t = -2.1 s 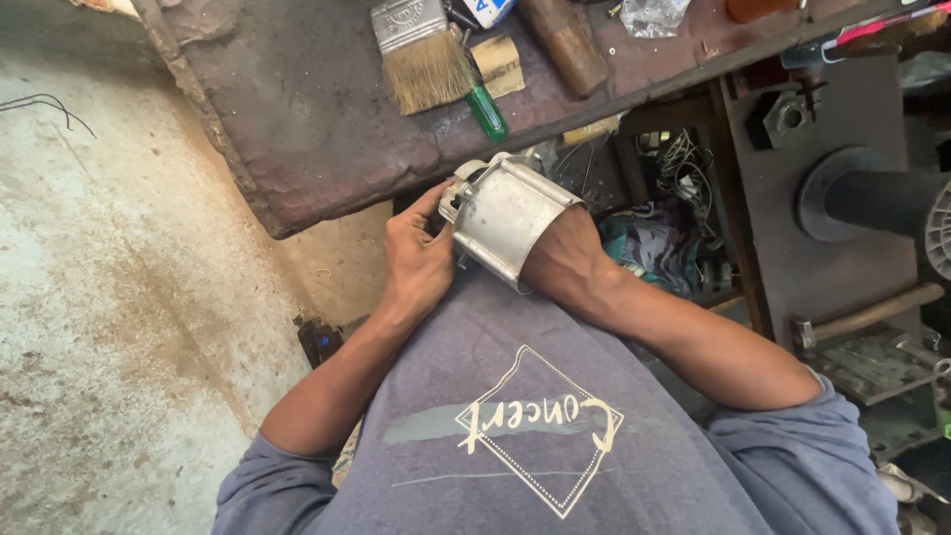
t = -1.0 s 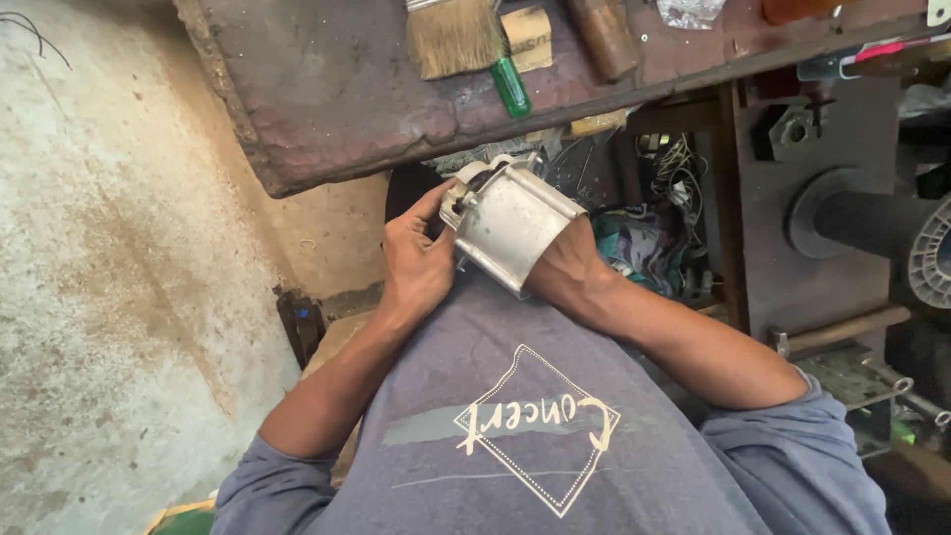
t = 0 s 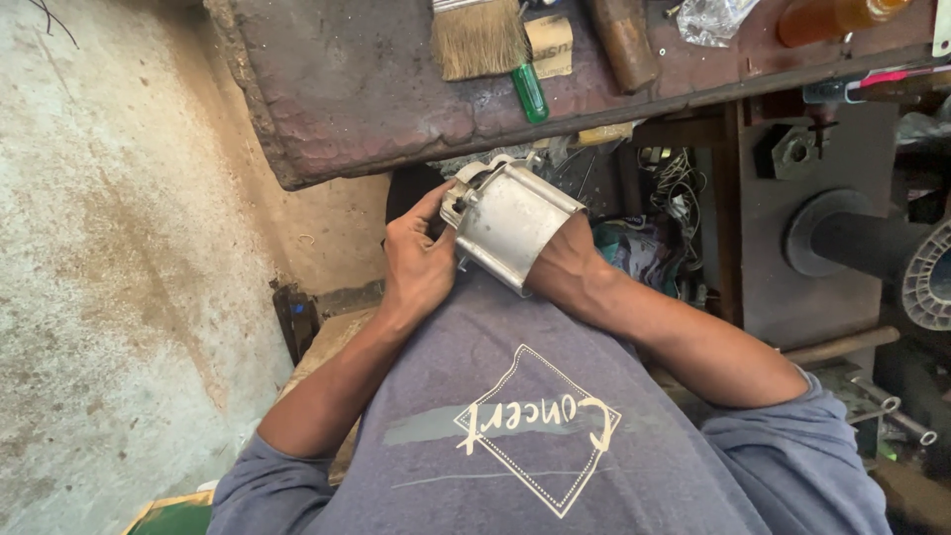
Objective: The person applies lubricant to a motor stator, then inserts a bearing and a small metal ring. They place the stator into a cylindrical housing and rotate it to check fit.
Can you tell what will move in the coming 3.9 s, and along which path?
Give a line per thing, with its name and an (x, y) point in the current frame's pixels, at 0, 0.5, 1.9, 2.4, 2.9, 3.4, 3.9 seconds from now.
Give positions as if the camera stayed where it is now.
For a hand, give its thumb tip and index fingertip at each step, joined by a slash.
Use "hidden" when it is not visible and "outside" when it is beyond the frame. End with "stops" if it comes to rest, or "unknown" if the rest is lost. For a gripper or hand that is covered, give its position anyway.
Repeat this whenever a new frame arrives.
silver cylindrical motor housing: (511, 221) (512, 218) (519, 211) (523, 211) (474, 188) (542, 198) (551, 199)
left hand: (467, 213)/(457, 178) (471, 211)/(463, 177) (472, 199)/(467, 161) (469, 198)/(468, 159) (452, 186)/(463, 173) (502, 179)/(520, 176) (504, 188)/(516, 165)
right hand: (494, 235)/(482, 209) (493, 237)/(483, 209) (496, 225)/(486, 195) (493, 216)/(485, 187) (700, 88)/(711, 79) (654, 73)/(657, 62) (684, 92)/(706, 87)

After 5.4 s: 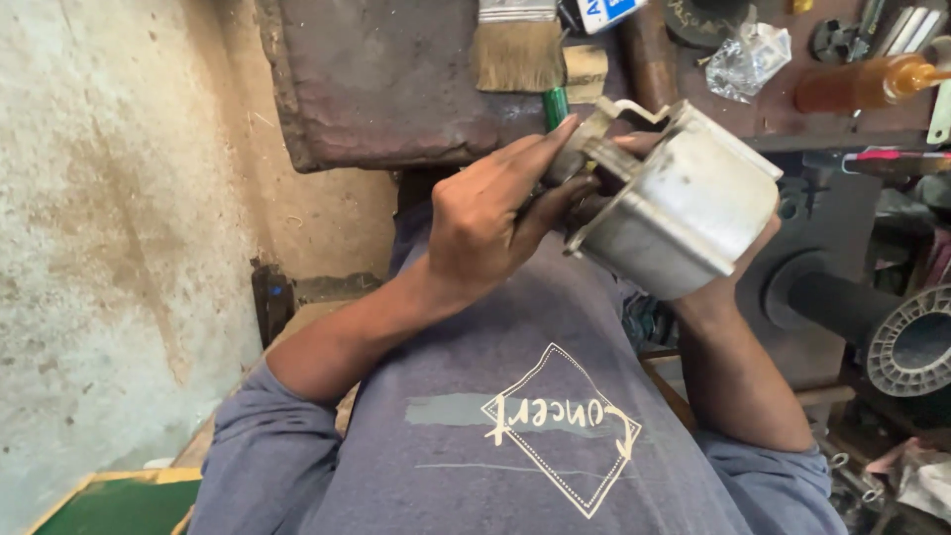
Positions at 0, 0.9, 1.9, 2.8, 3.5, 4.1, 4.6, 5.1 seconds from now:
silver cylindrical motor housing: (672, 199) (660, 206) (662, 205) (654, 219) (595, 241) (558, 202) (514, 174) (522, 149)
left hand: (581, 190)/(564, 119) (587, 180)/(565, 115) (592, 182)/(570, 117) (583, 196)/(571, 135) (540, 211)/(543, 173) (514, 165)/(517, 125) (484, 136)/(490, 106) (481, 96)/(479, 78)
right hand: (648, 193)/(642, 142) (602, 178)/(595, 164) (594, 175)/(601, 154) (587, 183)/(585, 185) (560, 230)/(568, 200) (523, 178)/(531, 152) (503, 168)/(516, 140) (532, 145)/(557, 126)

